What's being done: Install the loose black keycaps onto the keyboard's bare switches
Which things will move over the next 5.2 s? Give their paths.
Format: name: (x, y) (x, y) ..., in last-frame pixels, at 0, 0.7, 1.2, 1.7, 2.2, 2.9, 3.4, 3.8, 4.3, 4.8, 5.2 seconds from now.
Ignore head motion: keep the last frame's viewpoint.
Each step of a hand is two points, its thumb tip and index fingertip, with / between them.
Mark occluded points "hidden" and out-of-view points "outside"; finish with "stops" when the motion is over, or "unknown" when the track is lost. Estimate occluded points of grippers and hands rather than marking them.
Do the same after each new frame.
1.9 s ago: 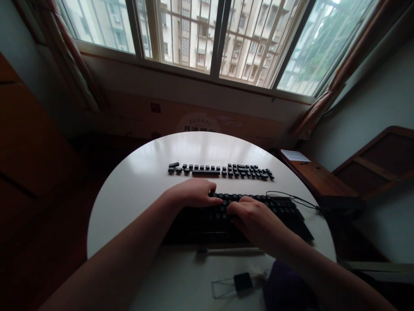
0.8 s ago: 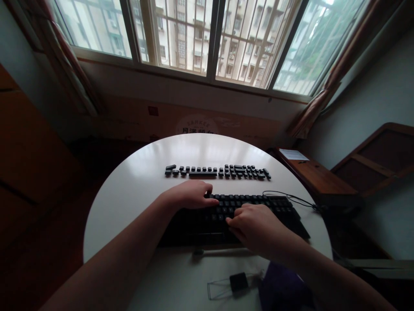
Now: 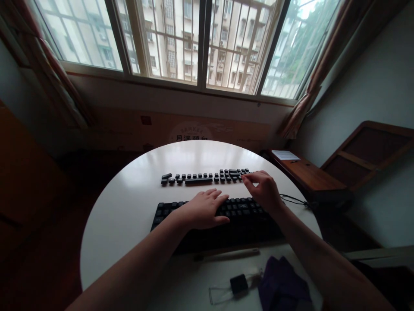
small black keycap: (222, 171) (222, 171) (220, 172) (220, 170) (230, 193) (232, 218) (230, 221) (232, 222) hidden hidden hidden
right hand: (244, 178)/(242, 179) (223, 170)/(221, 169) (221, 170)/(220, 168) (222, 171)/(219, 170) (231, 194)/(231, 193) (234, 223)/(232, 225) (236, 225)/(230, 227) (246, 227)/(232, 227) (239, 180)/(234, 177) (227, 170)/(225, 168) (227, 168)/(224, 168)

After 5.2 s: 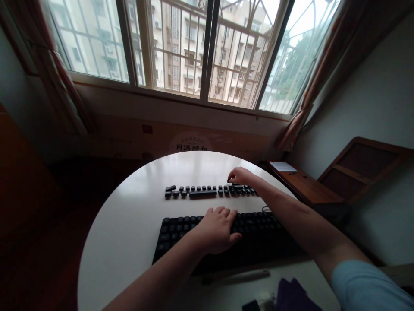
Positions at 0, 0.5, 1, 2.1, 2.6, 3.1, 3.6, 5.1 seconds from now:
small black keycap: (230, 181) (252, 215) (247, 232) (245, 234) hidden hidden hidden hidden
wide black keycap: (238, 183) (238, 183) (238, 183) (238, 183) (238, 183) (238, 183) (236, 183) (257, 231)
left hand: (243, 236)/(238, 212) (240, 234)/(238, 211) (238, 233)/(237, 212) (242, 231)/(239, 210) (248, 233)/(240, 212) (247, 233)/(240, 211) (249, 233)/(240, 211) (241, 228)/(249, 227)
right hand: (231, 180)/(229, 180) (254, 218)/(250, 215) (252, 237)/(246, 236) (249, 237)/(251, 239) (254, 225)/(253, 223) (239, 181)/(237, 180) (237, 183)/(236, 182) (259, 237)/(254, 234)

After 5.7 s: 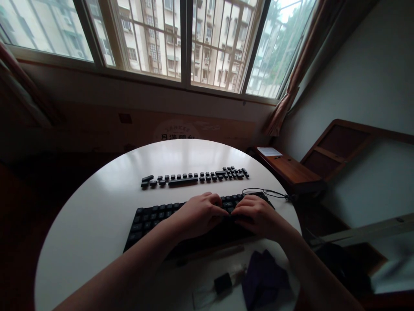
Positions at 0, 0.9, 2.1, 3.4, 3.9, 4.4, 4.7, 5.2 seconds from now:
small black keycap: (224, 168) (224, 168) (224, 168) (261, 182) (262, 208) (260, 209) stops
left hand: (221, 220)/(230, 218) (217, 218)/(229, 222) (224, 226)/(227, 223) (212, 207)/(203, 213) stops
right hand: (236, 220)/(232, 218) (236, 222)/(236, 224) (227, 167)/(224, 165) (261, 186)/(258, 180) (264, 211)/(264, 206) (262, 213)/(259, 210) (262, 212)/(258, 211) (263, 212)/(257, 208)

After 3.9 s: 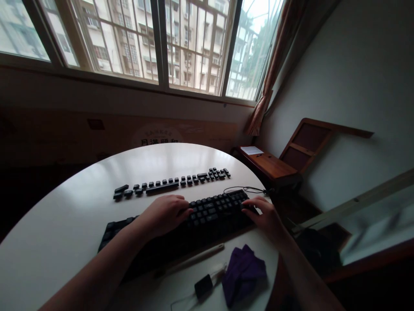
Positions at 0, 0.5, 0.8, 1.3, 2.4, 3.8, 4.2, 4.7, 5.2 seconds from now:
small black keycap: (211, 170) (211, 170) (211, 170) (211, 170) (211, 170) (211, 170) (211, 170) (208, 169) (208, 161)
right hand: (244, 209)/(244, 204) (242, 211)/(239, 209) (242, 210)/(238, 210) (242, 210)/(237, 207) (242, 211)/(237, 210) (221, 168)/(220, 168) (212, 170)/(211, 169) (208, 169)/(209, 167) (210, 163)/(210, 163)

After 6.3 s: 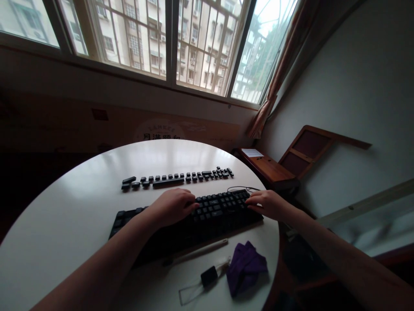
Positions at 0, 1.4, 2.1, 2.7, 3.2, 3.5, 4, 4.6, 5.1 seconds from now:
small black keycap: (219, 168) (219, 168) (216, 168) (252, 195) (249, 202) stops
right hand: (249, 206)/(245, 205) (233, 171)/(228, 172) (214, 164)/(216, 163) (253, 196)/(252, 195) (250, 204)/(249, 203) (252, 207)/(247, 201) stops

